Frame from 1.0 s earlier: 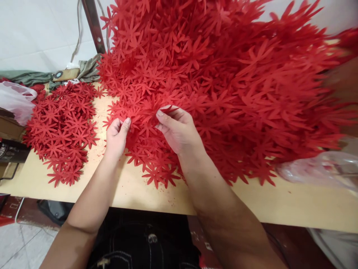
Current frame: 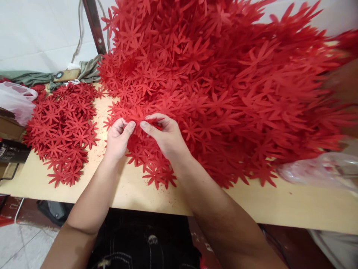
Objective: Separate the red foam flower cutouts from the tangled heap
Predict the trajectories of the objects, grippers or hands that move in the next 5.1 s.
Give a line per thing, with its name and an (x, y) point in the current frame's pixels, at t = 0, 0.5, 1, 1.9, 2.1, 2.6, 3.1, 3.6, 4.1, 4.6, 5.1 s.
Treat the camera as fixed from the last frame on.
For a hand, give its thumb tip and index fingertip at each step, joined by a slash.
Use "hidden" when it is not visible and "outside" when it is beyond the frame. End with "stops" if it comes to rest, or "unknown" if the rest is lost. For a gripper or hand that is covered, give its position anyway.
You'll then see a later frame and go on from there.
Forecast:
stack of red foam flower cutouts: (138, 118) (135, 116) (135, 118) (124, 112) (125, 113) (135, 121) (130, 115) (136, 120) (131, 115) (138, 120) (138, 120)
red foam flower cutout: hidden hidden hidden (159, 104) (168, 102) hidden hidden hidden hidden hidden hidden
left hand: (139, 123)/(133, 127) (132, 118)/(127, 125) (135, 120)/(127, 122) (120, 114)/(116, 120) (120, 113)/(117, 121) (125, 119)/(131, 117) (129, 118)/(125, 120) (135, 121)/(130, 126) (125, 118)/(124, 116) (137, 121)/(132, 123) (141, 123)/(133, 126)
right hand: (140, 125)/(145, 122) (157, 110)/(163, 112) (156, 115)/(164, 113) (156, 114)/(164, 111) (150, 118)/(158, 115) (138, 129)/(144, 125) (147, 120)/(154, 118) (135, 130)/(140, 125) (148, 118)/(154, 113) (140, 125)/(146, 121) (134, 129)/(144, 125)

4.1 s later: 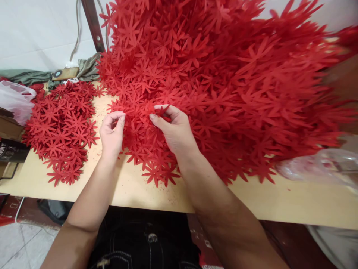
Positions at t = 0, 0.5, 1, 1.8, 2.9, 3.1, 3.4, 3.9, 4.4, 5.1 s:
stack of red foam flower cutouts: (130, 114) (137, 118) (138, 118) (145, 119) (124, 115) (130, 117) (134, 118) (137, 119) (140, 118) (130, 117)
left hand: (124, 116)/(123, 114) (136, 119)/(131, 121) (140, 121)/(132, 124) (144, 125)/(143, 121) (121, 114)/(118, 117) (133, 118)/(127, 118) (137, 117)/(131, 128) (139, 120)/(130, 129) (136, 121)/(140, 116) (131, 117)/(124, 122)
right hand: (147, 116)/(154, 111) (139, 123)/(146, 119) (133, 128)/(143, 124) (142, 120)/(143, 114) (139, 122)/(142, 121) (148, 112)/(145, 125) (136, 127)/(139, 124) (146, 115)/(149, 119) (139, 121)/(149, 132) (147, 116)/(153, 127)

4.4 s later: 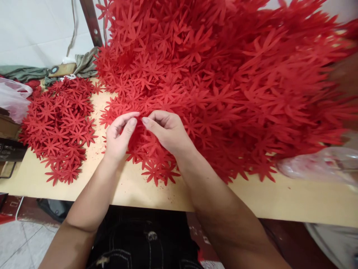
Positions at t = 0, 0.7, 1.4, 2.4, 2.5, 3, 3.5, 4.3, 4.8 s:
stack of red foam flower cutouts: (139, 116) (128, 116) (155, 130) (133, 117) (138, 120) (134, 117) (118, 111) (122, 114) (133, 113)
left hand: (134, 119)/(138, 114) (129, 115)/(123, 120) (156, 133)/(145, 135) (133, 119)/(125, 110) (139, 121)/(133, 111) (134, 118)/(127, 120) (119, 111)/(114, 116) (123, 112)/(120, 112) (137, 122)/(132, 110)
right hand: (137, 120)/(148, 131) (146, 114)/(151, 126) (156, 105)/(161, 111) (148, 108)/(154, 122) (147, 109)/(156, 126) (142, 119)/(143, 130) (152, 110)/(153, 118) (163, 101)/(163, 110) (133, 126)/(137, 116)

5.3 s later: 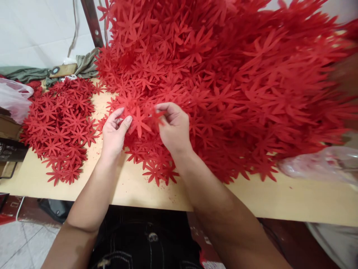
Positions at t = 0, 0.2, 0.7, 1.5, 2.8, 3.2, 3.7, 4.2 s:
stack of red foam flower cutouts: (136, 117) (138, 119) (134, 113) (132, 111) (137, 118) (137, 116) (137, 118) (143, 115)
left hand: (134, 117)/(125, 109) (136, 119)/(126, 109) (138, 119)/(129, 112) (135, 117)/(126, 115) (140, 119)/(134, 110) (143, 121)/(136, 110) (136, 117)/(135, 112) (143, 120)/(139, 115)
right hand: (153, 110)/(152, 111) (155, 110)/(156, 106) (136, 122)/(139, 119) (154, 109)/(157, 117) (160, 106)/(160, 109) (138, 123)/(140, 113) (138, 122)/(140, 117) (165, 108)/(163, 98)

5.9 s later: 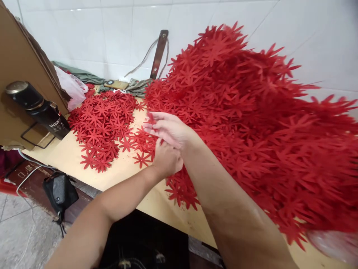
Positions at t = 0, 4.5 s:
left hand: (182, 155)/(184, 152) (206, 121)/(247, 119)
right hand: (152, 127)/(146, 118) (230, 151)/(221, 113)

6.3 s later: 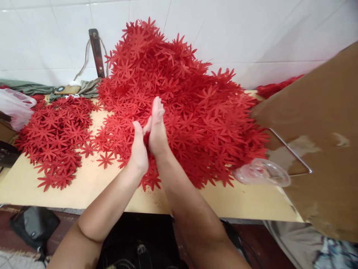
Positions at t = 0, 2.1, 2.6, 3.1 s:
left hand: (134, 121)/(158, 115) (144, 135)/(141, 134) (143, 135)/(141, 133) (149, 135)/(143, 134)
right hand: (156, 114)/(153, 97) (251, 150)/(256, 147) unknown

